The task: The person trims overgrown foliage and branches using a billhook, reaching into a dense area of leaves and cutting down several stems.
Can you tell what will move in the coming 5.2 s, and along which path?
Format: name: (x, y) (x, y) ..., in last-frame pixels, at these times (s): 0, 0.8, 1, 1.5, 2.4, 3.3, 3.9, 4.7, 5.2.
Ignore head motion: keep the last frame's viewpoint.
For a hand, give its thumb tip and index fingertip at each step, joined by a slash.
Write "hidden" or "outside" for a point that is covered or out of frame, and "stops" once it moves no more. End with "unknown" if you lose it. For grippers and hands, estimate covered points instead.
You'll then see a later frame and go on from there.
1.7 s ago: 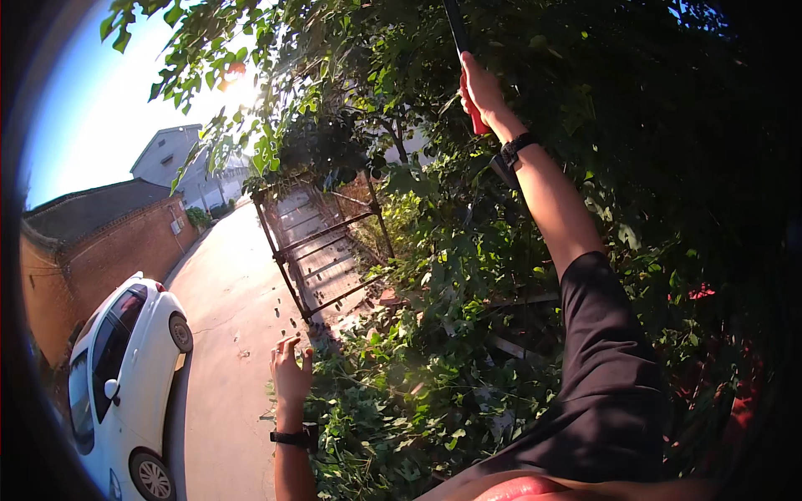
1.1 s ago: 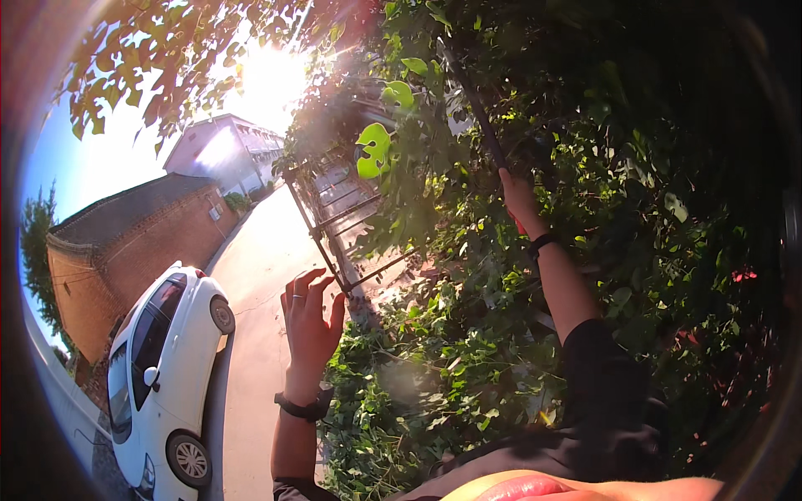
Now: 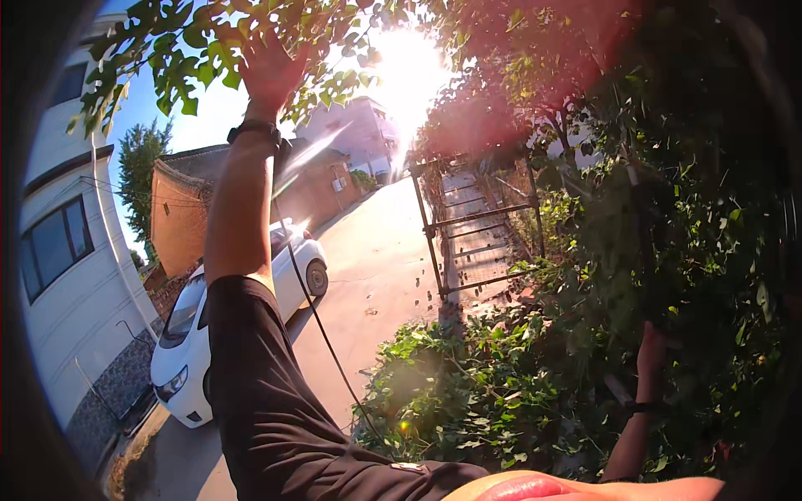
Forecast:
billhook with black shaft and red grip: (645, 257) (672, 291) (671, 298) (615, 293) (247, 137) (532, 493) (601, 436) (704, 351) (699, 322)
long branch with lobed leaves: (213, 50) (198, 88) (242, 99) (437, 233) (422, 277) (313, 365) hidden hidden hidden
branch with large drooping leaves: hidden hidden hidden hidden hidden hidden (405, 170) (504, 169) (494, 153)
left hand: (305, 47)/(269, 30) (242, 44)/(223, 28) (262, 72)/(253, 74) (476, 246)/(474, 248) (451, 289)/(452, 283) (304, 425)/(306, 416) (413, 305)/(410, 292) (523, 194)/(518, 186) (494, 144)/(483, 144)
right hand: (648, 323)/(650, 328) (664, 379)/(664, 380) (666, 392)/(667, 394) (615, 393)/(606, 420) (300, 153)/(371, 149) outside (558, 493)/outside (636, 456)/(619, 471) (633, 439)/(618, 455)

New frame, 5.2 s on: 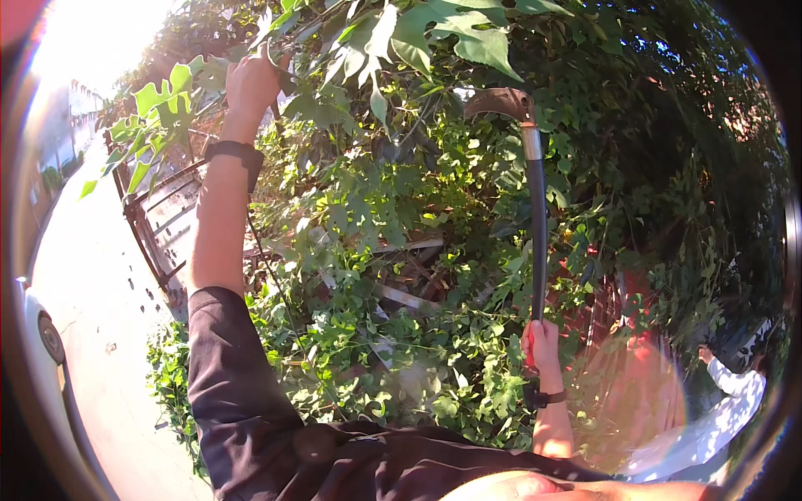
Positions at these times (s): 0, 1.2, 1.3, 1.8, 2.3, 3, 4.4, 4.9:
billhook with black shaft and red grip: (540, 225) (210, 172) (215, 178) (470, 237) (504, 182) (510, 395) (398, 459) (406, 460)
branch with large drooping leaves: (288, 69) (317, 305) (310, 329) (336, 350) (324, 357) (273, 460) hidden hidden
left hand: (283, 58)/(261, 59) (318, 322)/(314, 321) (313, 332)/(308, 331) (322, 381)/(316, 376) (315, 392)/(311, 383) (282, 460)/(276, 457) (376, 470)/(364, 452) (393, 469)/(390, 465)
right hand: (532, 320)/(527, 336) (314, 197)/(383, 161) (334, 196)/(395, 185) (496, 329)/(504, 343) (518, 271)/(518, 278) (510, 441)/(513, 443) (421, 459)/(421, 455) (455, 452)/(452, 448)

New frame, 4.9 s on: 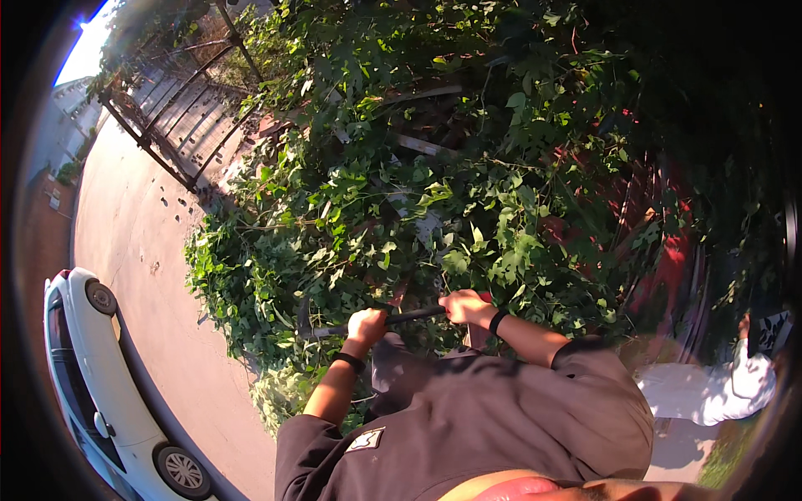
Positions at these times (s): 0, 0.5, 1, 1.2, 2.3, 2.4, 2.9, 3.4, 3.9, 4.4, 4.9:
billhook with black shaft and red grip: (395, 318) (424, 263) (408, 246) (404, 244) (488, 221) (491, 220) (498, 230) (529, 240) (549, 250) (668, 141) (579, 208)
short leafy stem: hidden hidden hidden hidden (526, 114) (526, 114) (526, 114) (526, 114) (537, 87) (520, 90) (520, 87)
left hand: (381, 327)/(378, 323) (374, 248)/(364, 254) (353, 218)/(341, 233) (346, 218)/(343, 235) (415, 206)/(399, 209) (418, 206)/(403, 208) (476, 129)/(473, 105) (577, 133)/(582, 117) (558, 86)/(548, 86) (536, 99)/(530, 93) (538, 99)/(530, 95)
right hand: (447, 315)/(446, 309) (474, 301)/(482, 301) (466, 281)/(475, 283) (464, 278)/(472, 278) (514, 269)/(520, 272) (516, 268)/(522, 271) (529, 276)/(535, 276) (550, 291)/(556, 293) (559, 300)/(565, 307) (656, 198)/(645, 210) (586, 233)/(590, 254)

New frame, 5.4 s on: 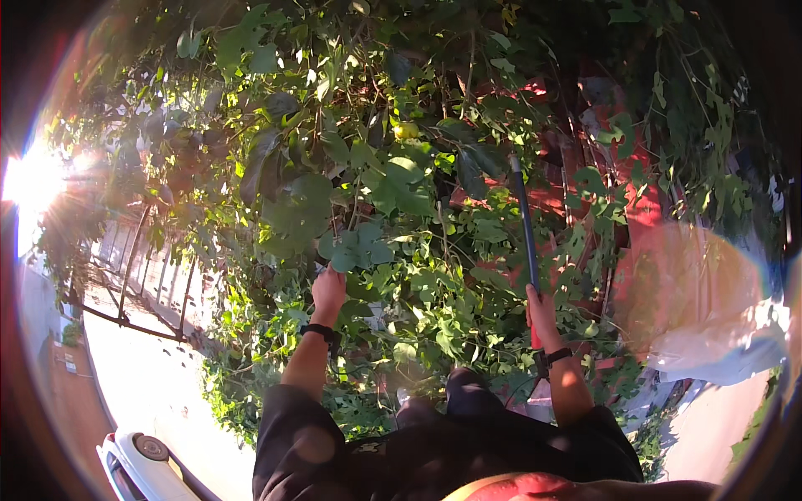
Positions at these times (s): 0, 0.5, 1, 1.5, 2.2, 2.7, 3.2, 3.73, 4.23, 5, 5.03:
billhook with black shaft and red grip: (528, 232) (503, 253) (497, 284) (344, 303) (327, 276) (285, 93) (277, 205) (260, 178) (299, 243) (276, 301) (277, 299)
short leafy stem: (351, 219) (298, 442) hidden hidden hidden hidden hidden hidden hidden hidden hidden
tangle of leafy vines: hidden hidden hidden hidden (227, 235) (227, 235) (231, 238) (235, 240) (243, 228) (254, 265) (255, 264)
left hand: (339, 270)/(334, 267) (299, 461)/(290, 465) (300, 418)/(289, 421) (298, 473)/(300, 477) (265, 435)/(271, 445) (238, 353)/(241, 359) (236, 346)/(235, 340) (240, 341)/(242, 343) (265, 357)/(267, 361) (253, 456)/(257, 455) (254, 460)/(258, 459)
right hand: (528, 286)/(527, 301) (519, 301)/(524, 323) (504, 341)/(511, 351) (372, 358)/(382, 362) (350, 333)/(354, 338) (260, 138)/(264, 142) (277, 224)/(281, 222) (249, 169)/(252, 172) (305, 256)/(308, 257) (265, 346)/(267, 352) (268, 347)/(271, 352)

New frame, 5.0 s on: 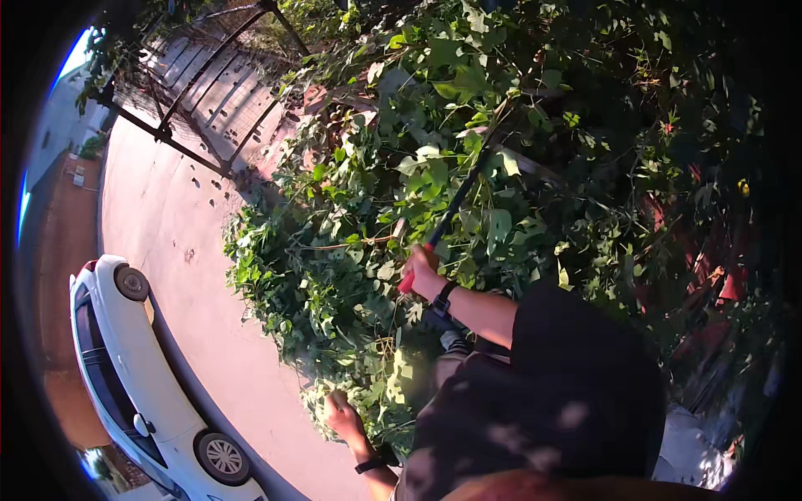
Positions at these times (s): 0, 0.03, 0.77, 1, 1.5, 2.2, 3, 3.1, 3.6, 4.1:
billhook with black shaft and red grip: (460, 197) (465, 195) (569, 70) (494, 35) (540, 88) (588, 164) (377, 346) (368, 368) (466, 367) (411, 319)
tangle of leafy vines: (457, 138) (462, 138) (453, 77) hidden hidden hidden hidden hidden hidden hidden
thin trailing vine: hidden hidden hidden hidden hidden (510, 104) (302, 349) (267, 372) hidden hidden
left hand: (337, 396)/(340, 393) (335, 401)/(338, 398) (374, 311)/(373, 315) (391, 273)/(391, 276) (398, 273)/(395, 274) (395, 274)/(393, 274) (368, 397)/(364, 399) (365, 417)/(366, 422) (377, 445)/(381, 444) (343, 412)/(341, 409)
right hand: (410, 246)/(411, 255) (416, 249)/(417, 258) (563, 132)/(566, 140) (547, 70)/(548, 69) (536, 45)/(537, 47) (570, 235)/(572, 242) (451, 375)/(452, 367) (445, 390)/(445, 382) (500, 408)/(509, 412) (449, 375)/(456, 378)

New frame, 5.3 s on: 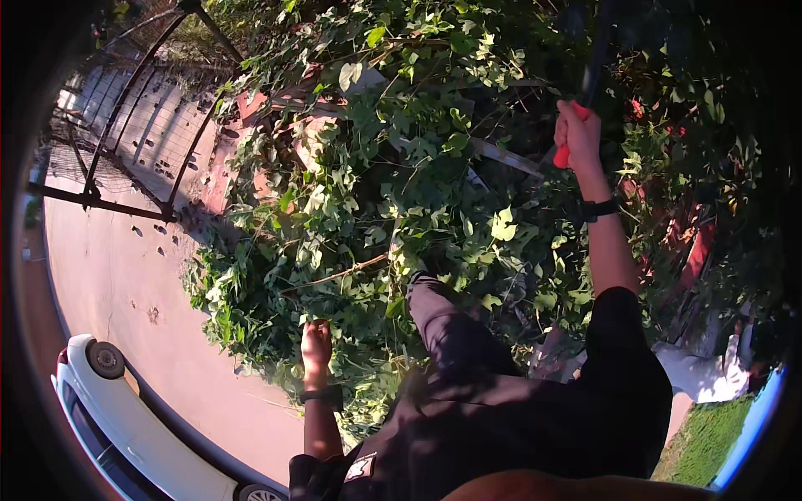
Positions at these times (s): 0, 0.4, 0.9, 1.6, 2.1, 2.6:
billhook with black shaft and red grip: (599, 44) (455, 113) (485, 25) outside (176, 237) (488, 172)
left hand: (324, 330)/(323, 330) (342, 333)/(341, 333) (331, 298)/(330, 300) (305, 310)/(305, 313) (295, 348)/(298, 351) (326, 339)/(327, 342)
right hand: (546, 125)/(554, 141) (452, 153)/(454, 158) (477, 86)/(481, 94) (462, 45)/(487, 65) (260, 195)/(265, 189) (476, 207)/(477, 215)

